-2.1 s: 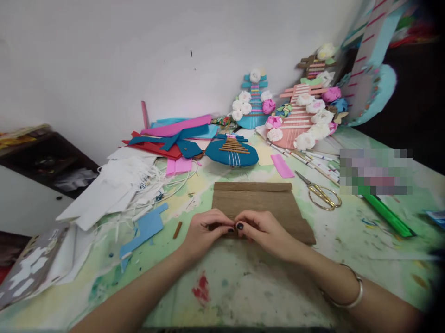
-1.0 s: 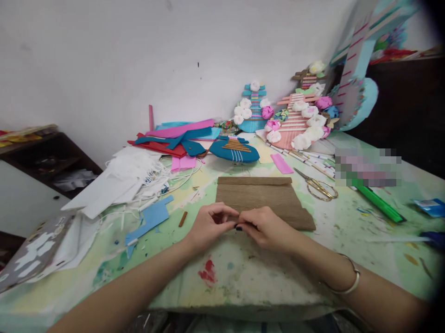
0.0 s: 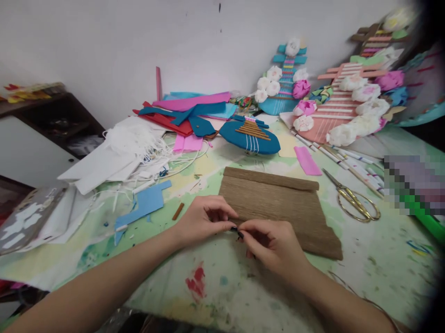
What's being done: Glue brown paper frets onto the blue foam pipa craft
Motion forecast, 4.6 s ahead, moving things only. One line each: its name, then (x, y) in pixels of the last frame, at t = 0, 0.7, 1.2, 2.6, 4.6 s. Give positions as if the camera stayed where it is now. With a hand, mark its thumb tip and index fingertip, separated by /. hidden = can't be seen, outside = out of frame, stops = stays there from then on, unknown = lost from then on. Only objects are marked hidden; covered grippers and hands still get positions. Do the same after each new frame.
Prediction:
brown crepe paper sheet: (274, 205) (272, 209) (271, 207) (277, 211) (254, 201)
left hand: (236, 225)/(238, 220) (236, 232)/(241, 234) (235, 235)/(244, 232) (250, 244)/(267, 247) unknown
right hand: (242, 234)/(237, 241) (249, 242)/(250, 253) (250, 238)/(253, 253) (236, 251)/(239, 255) (277, 195)/(276, 184)

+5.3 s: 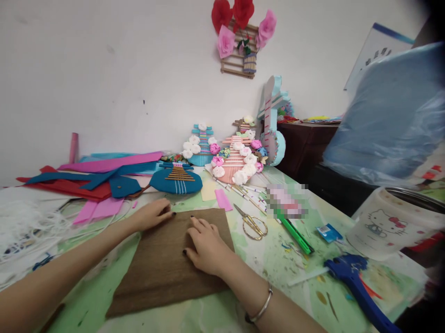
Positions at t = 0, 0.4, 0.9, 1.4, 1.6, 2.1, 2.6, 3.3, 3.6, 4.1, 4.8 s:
brown crepe paper sheet: (173, 255) (172, 233) (162, 237) (166, 220) (164, 249) (172, 233) (152, 250) (168, 234) (166, 237) (154, 239) (155, 238)
left hand: (173, 211)/(169, 214) (164, 206)/(158, 210) (152, 207)/(148, 209) (170, 246)/(174, 238) (171, 258)/(166, 260) (135, 197)/(130, 198) (157, 194)/(159, 195) (172, 199)/(174, 197) (137, 243)/(138, 232) (122, 292)/(123, 291) (146, 286)/(153, 280)
right hand: (185, 250)/(187, 236) (173, 274)/(178, 259) (188, 280)/(170, 268) (195, 242)/(186, 246) (198, 229)/(189, 226) (164, 303)/(166, 229) (187, 259)/(186, 242) (205, 245)/(209, 227) (212, 240)/(211, 229) (200, 255)/(197, 259) (198, 254)/(200, 256)

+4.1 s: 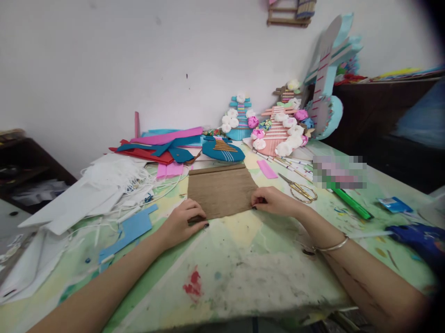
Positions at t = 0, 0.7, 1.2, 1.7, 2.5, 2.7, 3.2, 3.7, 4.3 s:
left hand: (206, 220)/(205, 220) (223, 218)/(225, 216) (246, 207)/(251, 209) (246, 209)/(248, 212) (242, 202)/(242, 205) (242, 202)/(243, 207) (235, 197)/(238, 200) (234, 214)/(235, 208) (218, 214)/(219, 217)
right hand: (257, 206)/(254, 209) (255, 206)/(256, 207) (251, 207)/(256, 208) (252, 207)/(255, 209) (242, 202)/(249, 213) (243, 202)/(248, 211) (267, 179)/(267, 178) unknown

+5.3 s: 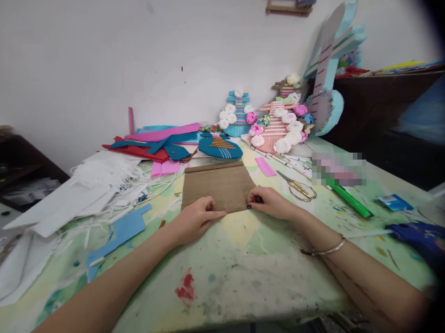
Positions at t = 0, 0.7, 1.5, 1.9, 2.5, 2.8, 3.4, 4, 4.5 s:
left hand: (213, 217)/(228, 215) (215, 215)/(228, 214) (227, 216)/(228, 219) (240, 213)/(236, 218) (238, 212)/(235, 216) (243, 213)/(236, 216) (234, 207)/(231, 210) (233, 207)/(242, 205) (237, 210)/(249, 207)
right hand: (251, 205)/(250, 206) (253, 207)/(248, 208) (263, 205)/(265, 204) (264, 205)/(260, 204) (257, 209)/(253, 210) (253, 205)/(252, 208) (252, 202)/(255, 204) (260, 202)/(265, 201) (255, 206)/(251, 207)

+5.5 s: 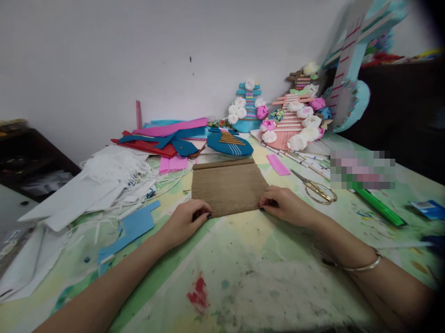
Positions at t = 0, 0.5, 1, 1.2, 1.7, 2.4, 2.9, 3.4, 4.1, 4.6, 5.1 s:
left hand: (208, 213)/(211, 215) (212, 216)/(225, 216) (225, 215)/(222, 219) (221, 212)/(221, 216) (216, 210)/(213, 215) (208, 213)/(202, 218) (205, 214)/(194, 219) (195, 216)/(200, 216) (207, 218)/(205, 225) (203, 213)/(204, 218) (202, 212)/(201, 218)
right hand: (266, 206)/(263, 210) (267, 206)/(265, 211) (266, 204)/(263, 209) (267, 203)/(263, 208) (265, 202)/(264, 207) (265, 204)/(274, 206) (268, 204)/(277, 206) (274, 202)/(271, 203) (268, 206)/(264, 211) (263, 207)/(264, 213) (262, 205)/(262, 210)

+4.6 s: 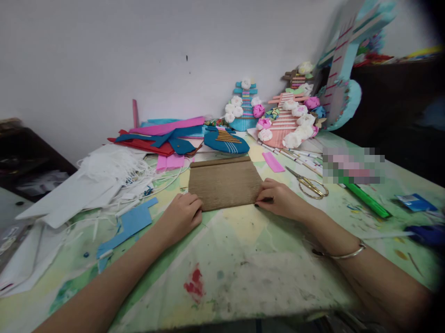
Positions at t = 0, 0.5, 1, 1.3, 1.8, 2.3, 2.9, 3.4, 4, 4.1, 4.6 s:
left hand: (200, 209)/(201, 214) (199, 209)/(198, 214) (197, 209)/(197, 213) (196, 210)/(194, 212) (193, 210)/(190, 214) (190, 210)/(182, 212) (191, 218)/(220, 212) (216, 215)/(218, 215) (221, 214)/(225, 214) (223, 213)/(227, 211) (225, 207)/(223, 209)
right hand: (257, 202)/(259, 208) (256, 200)/(257, 205) (259, 199)/(260, 202) (258, 198)/(264, 201) (260, 198)/(268, 200) (266, 197)/(267, 196) (269, 202)/(248, 204) (259, 202)/(252, 207) (246, 206)/(242, 206) (246, 205)/(242, 206) (252, 202)/(248, 204)

